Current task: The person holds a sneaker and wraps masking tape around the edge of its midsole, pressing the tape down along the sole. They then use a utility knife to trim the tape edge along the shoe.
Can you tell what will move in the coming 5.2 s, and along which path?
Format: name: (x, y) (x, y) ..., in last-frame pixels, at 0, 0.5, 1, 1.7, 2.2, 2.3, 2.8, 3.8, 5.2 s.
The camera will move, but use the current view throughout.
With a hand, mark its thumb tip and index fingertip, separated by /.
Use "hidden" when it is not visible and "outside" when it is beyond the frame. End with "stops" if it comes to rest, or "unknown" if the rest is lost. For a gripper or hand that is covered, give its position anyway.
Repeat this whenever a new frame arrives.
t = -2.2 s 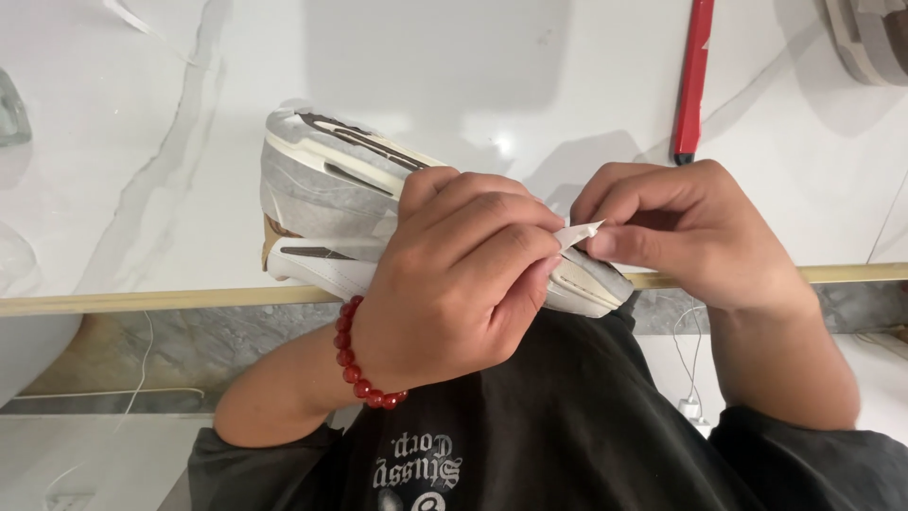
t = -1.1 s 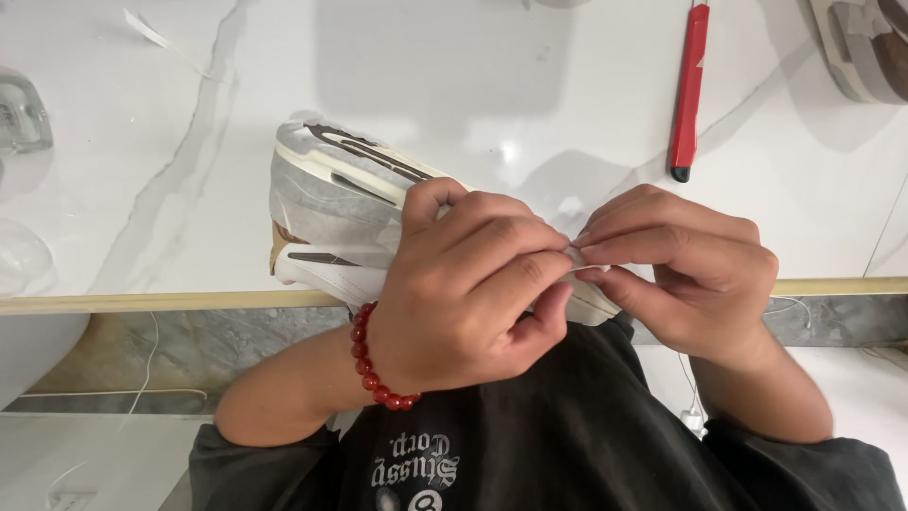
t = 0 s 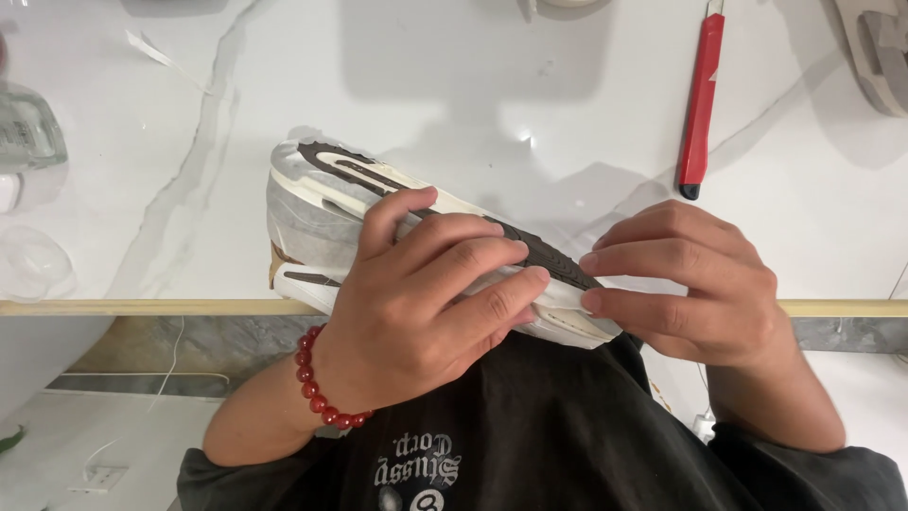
white and tan sneaker covered in masking tape: (423, 250) (427, 245) (436, 248) (435, 271) (405, 303) (403, 303) (408, 306) (397, 307) (405, 502)
strip of masking tape: (565, 297) (551, 296) (549, 299) (526, 305) hidden hidden hidden hidden hidden
left hand: (533, 309)/(540, 280) (535, 301)/(541, 269) (538, 323)/(534, 268) (515, 341)/(495, 253) (288, 218)/(312, 170) (296, 216)/(322, 174) (291, 216)/(323, 177) (274, 209)/(321, 201) outside/(293, 451)
right hand: (577, 304)/(587, 291) (551, 328)/(570, 286) (542, 344)/(565, 281) (534, 389)/(552, 311) (538, 315)/(535, 302) (524, 312)/(527, 306) (457, 261)/(487, 270) (453, 266)/(458, 270) (515, 480)/(493, 414)

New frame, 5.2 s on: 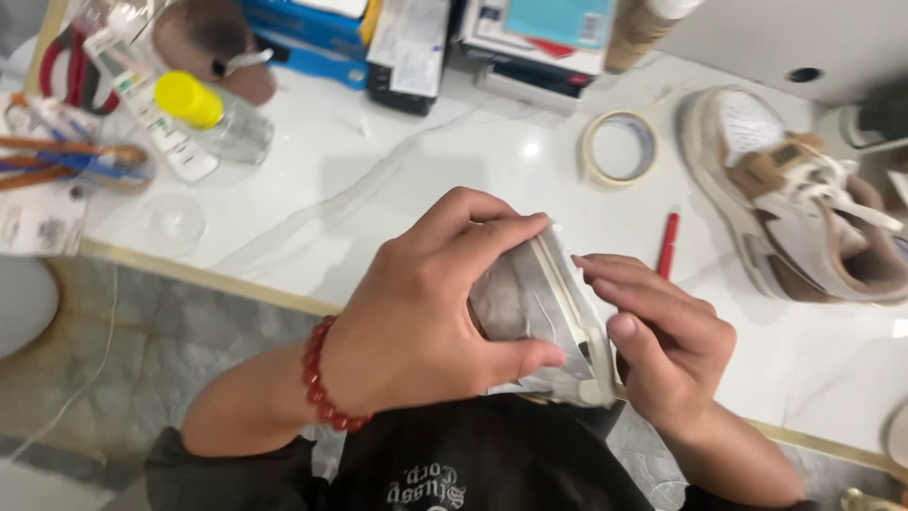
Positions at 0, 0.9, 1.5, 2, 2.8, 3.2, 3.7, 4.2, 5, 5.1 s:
white and tan sneaker covered in masking tape: (546, 319) (667, 340) (682, 353) (656, 350) (639, 370) (642, 351) (588, 246) (586, 244) (594, 251) (593, 252)
left hand: (549, 363)/(538, 223) (645, 408)/(721, 268) (650, 417)/(744, 299) (635, 420)/(748, 306) (612, 440)/(726, 334) (618, 418)/(714, 290) (629, 249)/(647, 110) (596, 220)/(639, 155) (571, 261)/(627, 190) (569, 263)/(625, 194)
right hand: (613, 317)/(596, 288) (702, 353)/(721, 352) (714, 376)/(737, 385) (707, 393)/(711, 353) (691, 375)/(688, 314) (661, 451)/(711, 314) (617, 250)/(707, 169) (641, 197)/(642, 159) (666, 258)/(658, 170) (659, 261)/(651, 187)

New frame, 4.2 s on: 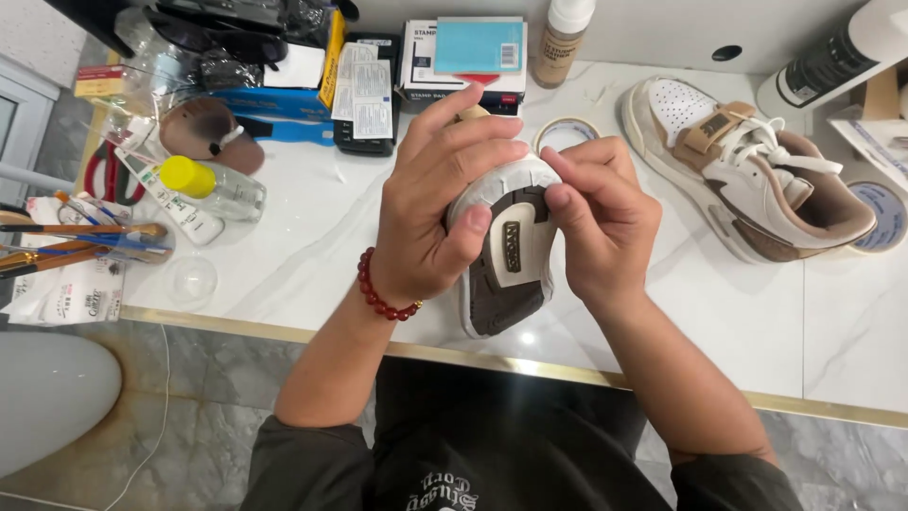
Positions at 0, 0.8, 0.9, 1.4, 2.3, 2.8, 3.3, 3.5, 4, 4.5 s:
white and tan sneaker covered in masking tape: (502, 234) (505, 237) (503, 237) (508, 242) (530, 245) (548, 250) (571, 257) (573, 256) (530, 271) (527, 292)
left hand: (487, 206)/(517, 152) (466, 239)/(516, 182) (464, 241)/(515, 185) (472, 217)/(509, 156) (569, 261)/(580, 152) (564, 263)/(597, 147) (599, 287)/(612, 157) (598, 279)/(602, 150) (544, 284)/(594, 167) (516, 329)/(598, 219)
right hand: (549, 190)/(546, 161) (576, 237)/(558, 167) (571, 241)/(552, 181) (555, 268)/(569, 207) (552, 297)/(588, 237) (601, 270)/(613, 231) (631, 239)/(644, 265) (633, 247)/(636, 254) (628, 262)/(633, 227) (613, 336)/(608, 266)

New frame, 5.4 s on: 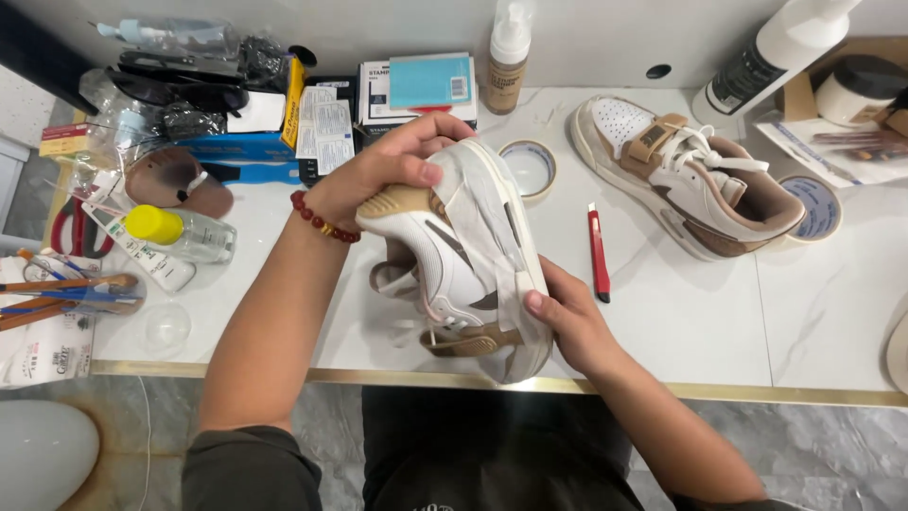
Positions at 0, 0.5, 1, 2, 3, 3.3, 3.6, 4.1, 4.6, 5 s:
white and tan sneaker covered in masking tape: (461, 263) (461, 341) (446, 328) (406, 305) (407, 303) (400, 319) (398, 318) (395, 313) (394, 311) (387, 299)
red utility knife: (599, 254) (599, 254) (602, 268) (530, 264) (497, 253) (497, 259) (495, 257) (490, 249) (485, 245) (491, 276)
left hand: (433, 175)/(470, 140) (447, 229)/(475, 234) (422, 240)/(460, 239) (406, 271)/(455, 260) (410, 273)/(444, 252) (407, 281)/(437, 264) (403, 281)/(435, 264) (405, 288)/(425, 277) (401, 288)/(423, 279) (396, 283)/(434, 265)
right hand: (528, 297)/(508, 261) (516, 349)/(491, 341) (635, 258)/(603, 242) (507, 278)/(519, 263) (486, 288)/(493, 254) (481, 289)/(489, 257) (484, 297)/(493, 259) (473, 297)/(485, 255) (471, 293)/(485, 256) (505, 297)/(514, 283)

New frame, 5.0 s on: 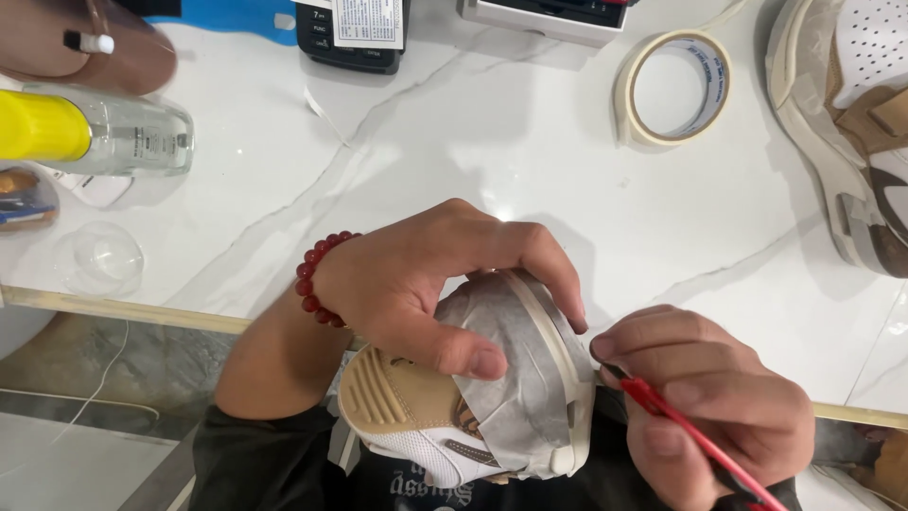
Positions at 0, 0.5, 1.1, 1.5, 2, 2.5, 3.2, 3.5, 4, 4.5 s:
red utility knife: (691, 437) (673, 442) (667, 445) (667, 445) (667, 445) (664, 446) (629, 440) stops
left hand: (495, 370)/(551, 319) (493, 374)/(542, 326) (492, 379)/(541, 328) stops
right hand: (665, 413)/(680, 384) (624, 407)/(662, 395) (618, 408)/(653, 398) (616, 407)/(653, 395) (614, 405)/(652, 394) (613, 408)/(647, 394) (603, 407)/(642, 415) (603, 417)/(632, 413) (601, 420)/(633, 421) (601, 420)/(638, 418)

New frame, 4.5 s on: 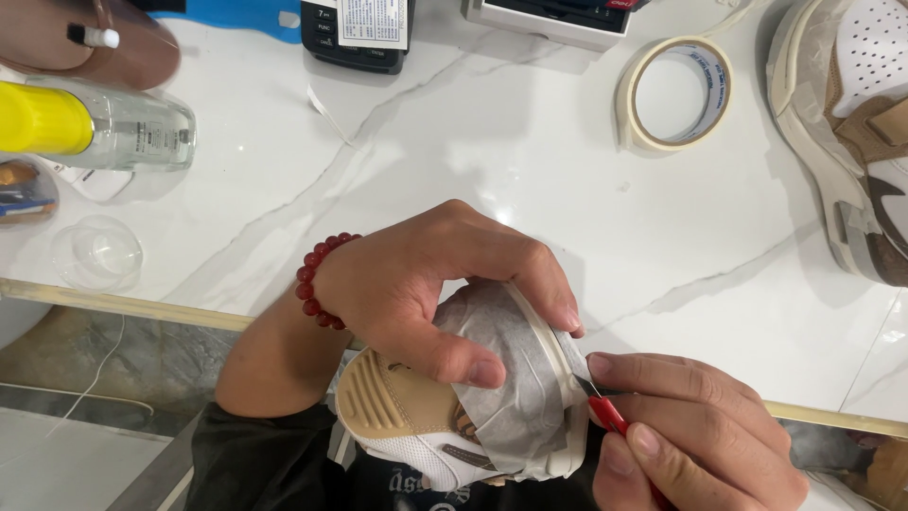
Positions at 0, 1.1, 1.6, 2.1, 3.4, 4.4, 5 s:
left hand: (494, 379)/(541, 334) (491, 379)/(542, 335) (491, 380)/(541, 333) (490, 375)/(541, 330) (492, 371)/(540, 325) (483, 360)/(537, 319) (486, 362)/(538, 320)

